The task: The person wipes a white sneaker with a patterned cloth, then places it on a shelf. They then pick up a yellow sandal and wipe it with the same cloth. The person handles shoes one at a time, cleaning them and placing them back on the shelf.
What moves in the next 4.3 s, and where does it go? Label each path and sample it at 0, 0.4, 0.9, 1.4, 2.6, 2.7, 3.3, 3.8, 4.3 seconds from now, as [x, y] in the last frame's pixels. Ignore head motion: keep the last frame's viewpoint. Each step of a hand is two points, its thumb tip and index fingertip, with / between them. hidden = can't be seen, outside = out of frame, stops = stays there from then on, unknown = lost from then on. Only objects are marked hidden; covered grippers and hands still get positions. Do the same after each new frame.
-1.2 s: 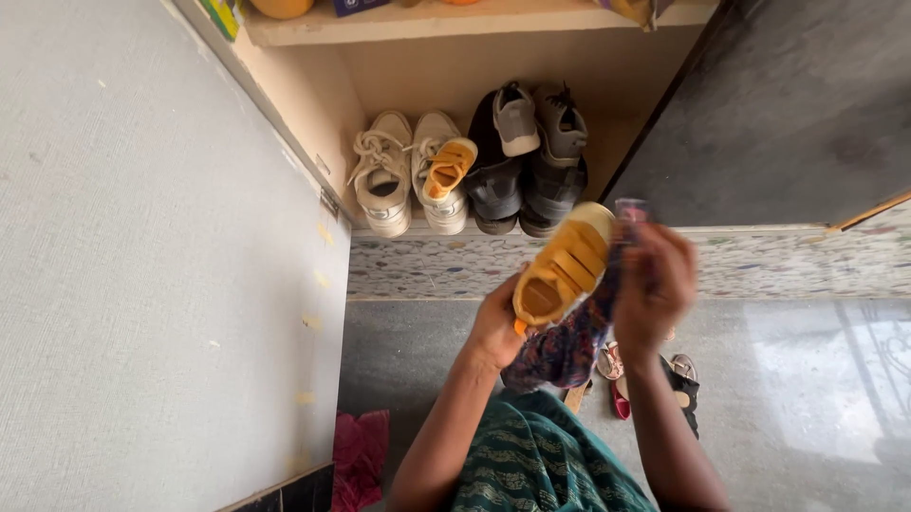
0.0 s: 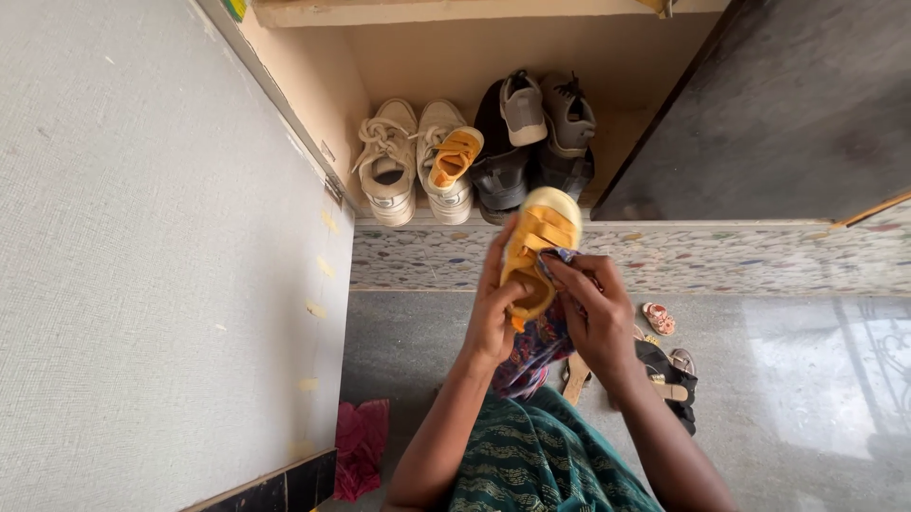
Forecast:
small yellow velcro shoe: [539, 250] [531, 250] [525, 241] [530, 247] [526, 249] [525, 247] [540, 248] [525, 249] [514, 235]
dark purple patterned cloth: [538, 348] [547, 353] [531, 348] [475, 350] [526, 352] [527, 347] [508, 338] [564, 335] [538, 324]
left hand: [524, 289]/[513, 220] [522, 286]/[502, 216] [502, 255]/[516, 228] [527, 266]/[523, 231] [531, 256]/[526, 238] [532, 257]/[523, 236] [536, 260]/[532, 215] [513, 241]/[512, 221] [486, 221]/[520, 229]
right hand: [566, 289]/[558, 266] [570, 293]/[558, 271] [541, 310]/[533, 287] [540, 308]/[537, 270] [548, 320]/[533, 264] [554, 310]/[526, 254] [518, 329]/[526, 311] [610, 262]/[609, 242] [562, 330]/[538, 314]

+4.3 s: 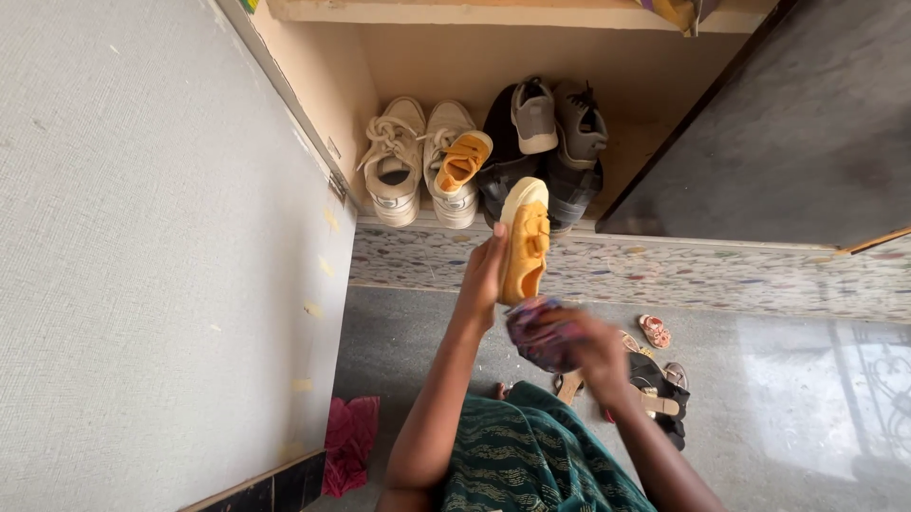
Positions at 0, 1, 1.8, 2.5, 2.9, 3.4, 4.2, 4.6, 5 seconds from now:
small yellow velcro shoe: [524, 242] [511, 257] [544, 258] [522, 241] [547, 263] [513, 242] [529, 278] [501, 257] [510, 290]
dark purple patterned cloth: [542, 333] [533, 330] [540, 351] [567, 326] [544, 346] [520, 333] [546, 332] [525, 317] [515, 336]
left hand: [498, 227]/[529, 236] [520, 285]/[525, 243] [454, 240]/[514, 225] [481, 237]/[515, 225] [518, 256]/[539, 236] [476, 234]/[516, 229] [524, 262]/[543, 235] [493, 262]/[493, 238] [513, 315]/[527, 249]
right hand: [567, 340]/[544, 322] [548, 269]/[549, 237] [576, 288]/[585, 246] [531, 326]/[545, 285] [560, 274]/[554, 241] [551, 324]/[536, 302] [569, 273]/[555, 249] [575, 288]/[553, 288] [544, 326]/[536, 268]

